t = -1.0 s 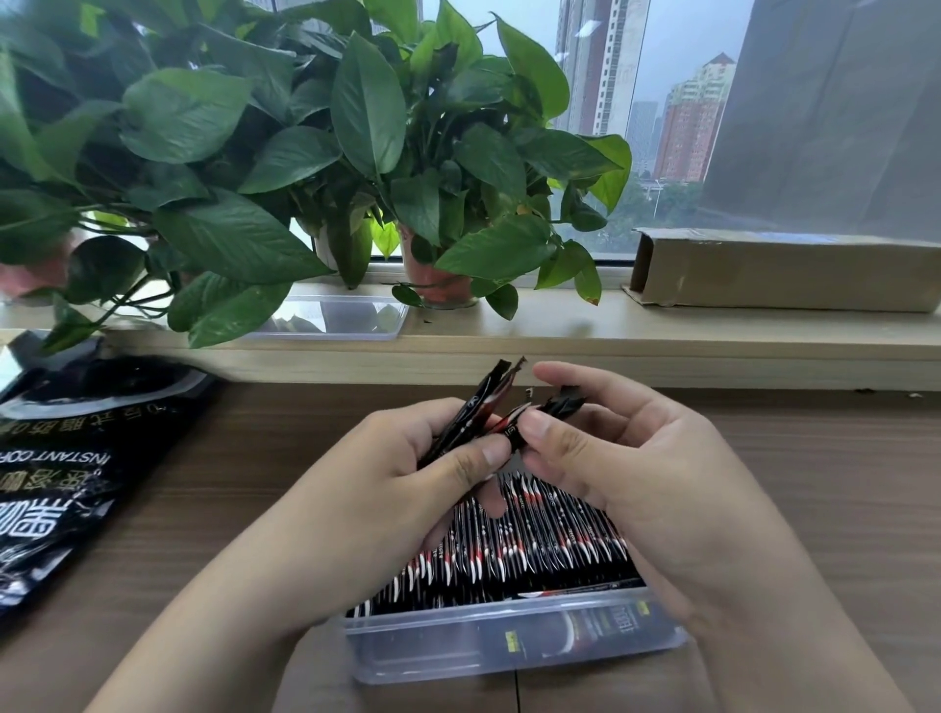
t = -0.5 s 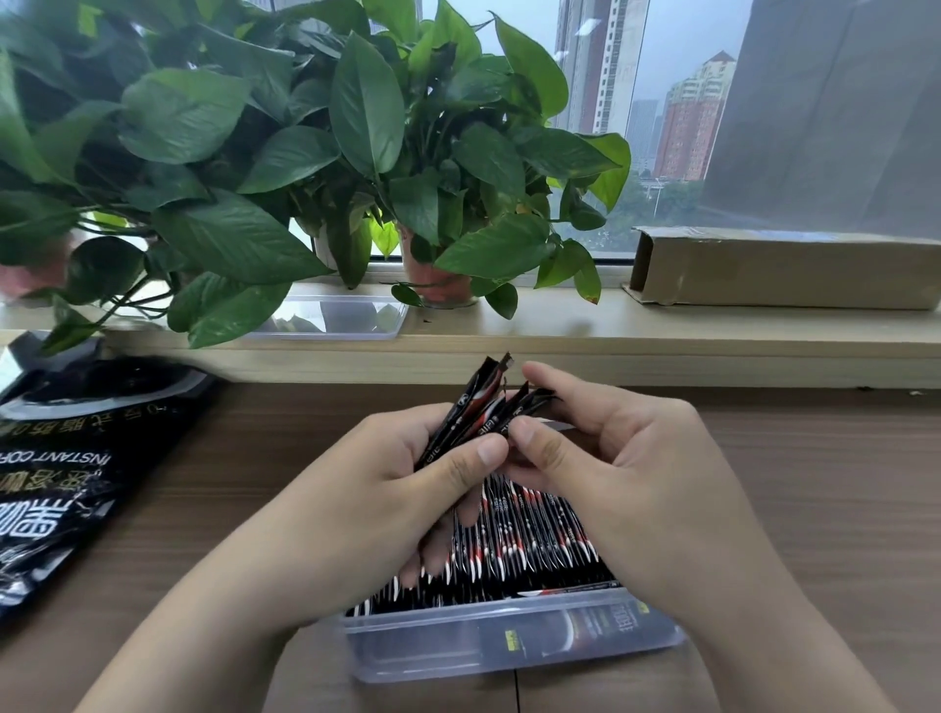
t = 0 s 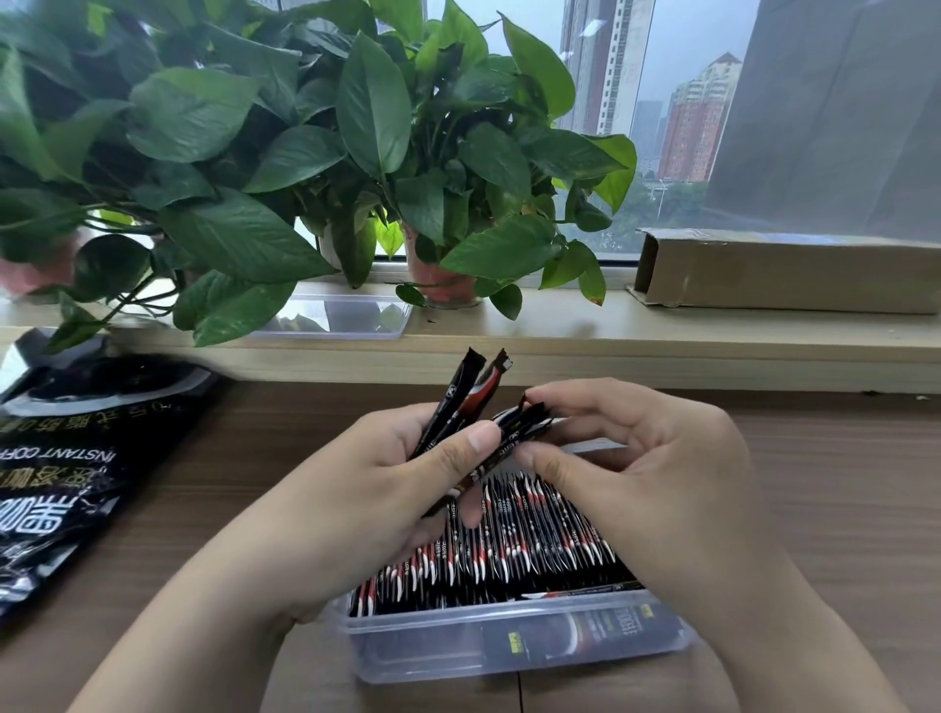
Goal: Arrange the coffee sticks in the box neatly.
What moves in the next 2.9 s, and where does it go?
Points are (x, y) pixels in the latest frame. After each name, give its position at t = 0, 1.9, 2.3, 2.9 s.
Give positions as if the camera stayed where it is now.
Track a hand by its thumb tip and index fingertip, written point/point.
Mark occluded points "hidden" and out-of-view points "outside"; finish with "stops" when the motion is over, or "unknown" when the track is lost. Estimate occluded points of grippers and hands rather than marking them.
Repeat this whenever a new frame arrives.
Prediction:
bunch of black coffee sticks: (447, 416) hidden (449, 650) (437, 649)
bunch of black coffee sticks: (488, 459) (616, 440) (614, 441) (607, 438)
right hand: (518, 458)/(524, 404) (647, 447)/(658, 444) (642, 448)/(653, 445) (635, 447)/(643, 441)

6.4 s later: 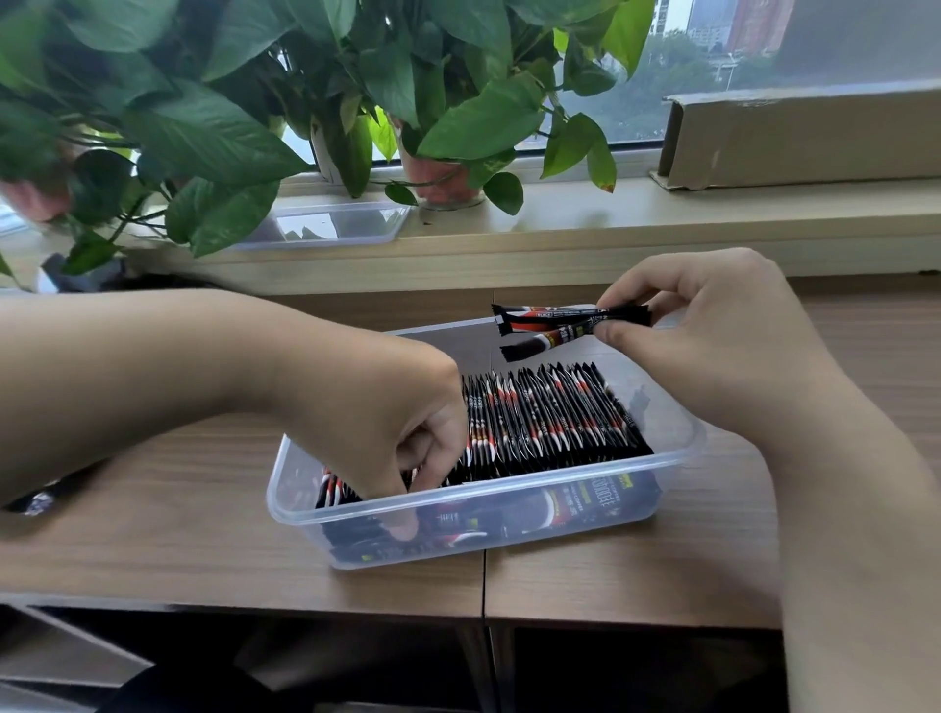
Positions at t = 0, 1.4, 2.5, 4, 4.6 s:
bunch of black coffee sticks: (566, 323) (567, 487) hidden hidden hidden
left hand: (435, 496)/(428, 487) (566, 509)/(555, 462) (537, 407)/(547, 425) (454, 337)/(438, 274) (500, 417)/(450, 285)
right hand: (595, 326)/(592, 319) (638, 275)/(650, 317) (593, 304)/(604, 336) (510, 367)/(542, 295) (510, 374)/(539, 298)

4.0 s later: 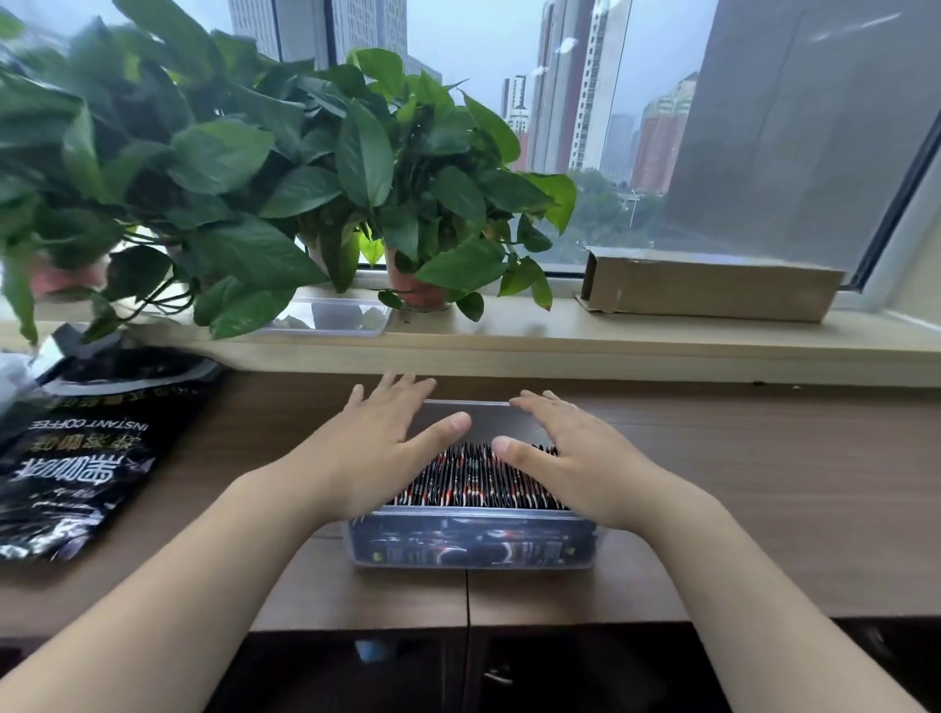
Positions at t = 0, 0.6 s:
left hand: (463, 417)/(437, 371) (488, 470)/(448, 380)

